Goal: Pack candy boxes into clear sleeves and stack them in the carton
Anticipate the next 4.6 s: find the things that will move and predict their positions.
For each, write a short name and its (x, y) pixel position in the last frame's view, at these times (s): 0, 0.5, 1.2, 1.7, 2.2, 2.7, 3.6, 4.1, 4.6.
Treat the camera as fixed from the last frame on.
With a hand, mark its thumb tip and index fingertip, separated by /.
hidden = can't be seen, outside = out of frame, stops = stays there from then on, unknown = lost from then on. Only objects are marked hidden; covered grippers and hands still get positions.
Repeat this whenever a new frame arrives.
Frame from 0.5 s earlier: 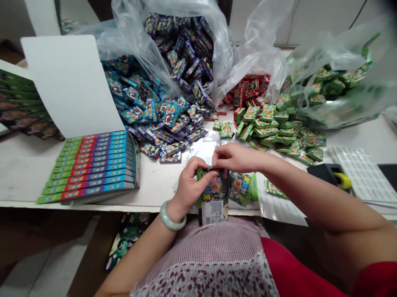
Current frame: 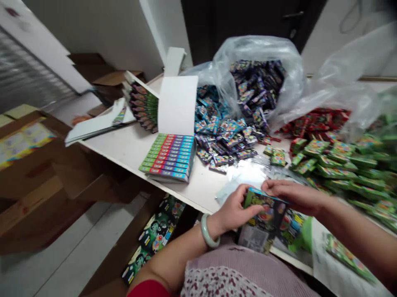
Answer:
sleeved candy pack: (262, 219) (203, 189) (150, 136) (144, 132) (144, 131) (152, 143) (164, 159) hidden hidden
left hand: (266, 211)/(257, 194) (204, 221)/(214, 222) (159, 159)/(159, 157) (161, 158)/(161, 154) (162, 157)/(160, 157) (157, 158)/(155, 157) (152, 148)/(152, 151) (143, 164)/(147, 157) (152, 165)/(152, 158)

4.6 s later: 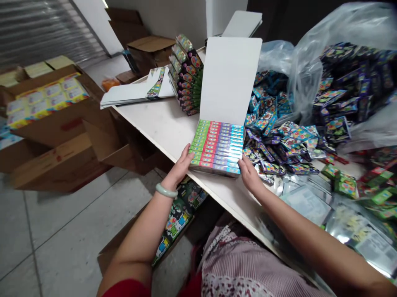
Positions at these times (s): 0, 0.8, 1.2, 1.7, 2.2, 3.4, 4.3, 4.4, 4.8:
green printed candy display box: (217, 145) (222, 142) (221, 141) (215, 146) (214, 153) stops
left hand: (193, 152)/(190, 143) (206, 152)/(203, 138) (209, 72)/(211, 81) (187, 140)/(192, 128) (191, 145)/(192, 127) (191, 164)/(191, 149) (187, 168)/(185, 166) stops
right hand: (239, 159)/(234, 151) (227, 157)/(229, 141) (257, 79)/(249, 84) (246, 148)/(238, 129) (236, 161)/(235, 138) (237, 173)/(232, 157) (238, 175)/(233, 163) stops

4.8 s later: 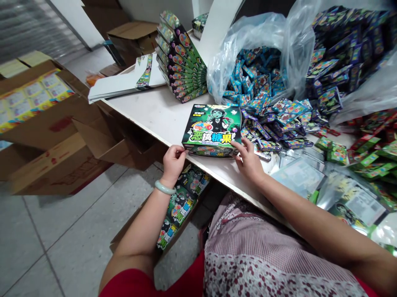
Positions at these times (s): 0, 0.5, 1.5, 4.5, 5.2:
green printed candy display box: (213, 130) (214, 129) (214, 129) (240, 118) (222, 119)
left hand: (186, 151)/(184, 152) (187, 153)/(186, 154) (201, 152)/(179, 134) (228, 131)/(216, 104) (223, 137)/(210, 114)
right hand: (237, 156)/(230, 143) (238, 156)/(229, 145) (233, 152)/(240, 132) outside/(391, 231) (233, 115)/(235, 103)

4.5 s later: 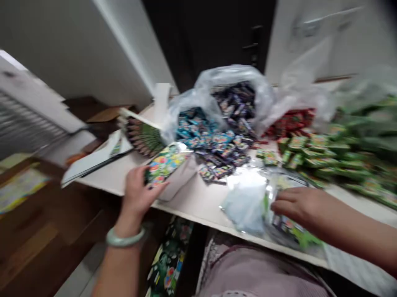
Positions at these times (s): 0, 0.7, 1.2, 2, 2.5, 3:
green printed candy display box: (171, 169) (155, 176) (160, 176) (167, 174) (182, 204) (160, 223)
left hand: (163, 182)/(146, 168) (162, 187)/(144, 176) (164, 187)/(155, 167) (172, 194)/(151, 170) (172, 246)/(156, 225) (142, 251)/(154, 241)
right hand: (285, 211)/(281, 219) (160, 171)/(162, 162) (166, 173)/(170, 171) (182, 201)/(171, 178) (199, 180)/(201, 188) (178, 227)/(175, 205)

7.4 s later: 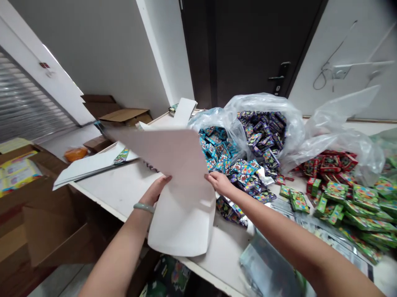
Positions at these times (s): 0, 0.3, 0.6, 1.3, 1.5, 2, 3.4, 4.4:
printed display box with white interior: (183, 202) (187, 211) (189, 207) (195, 198) stops
sleeved candy pack: hidden hidden hidden (337, 287) (337, 287) (337, 287) (306, 233) (329, 293)
right hand: (205, 177)/(209, 185) (206, 172)/(208, 184) (215, 196)/(213, 188) (362, 251)/(352, 239) (347, 275)/(345, 233) (338, 265)/(335, 233) unknown

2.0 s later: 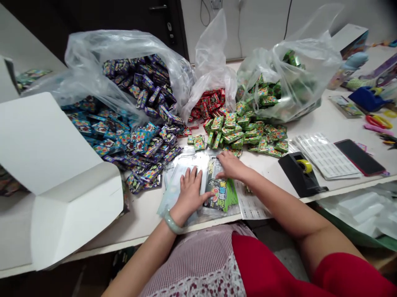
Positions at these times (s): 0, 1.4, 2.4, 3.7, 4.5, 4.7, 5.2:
sleeved candy pack: (220, 188) (173, 176) (189, 205) (190, 225) (197, 215) (195, 212) (201, 208)
left hand: (212, 192)/(202, 171) (161, 171)/(163, 163) (169, 186)/(167, 174) (170, 189)/(167, 193) (179, 189)/(179, 188) (179, 184)/(176, 183) (188, 181)/(185, 179)

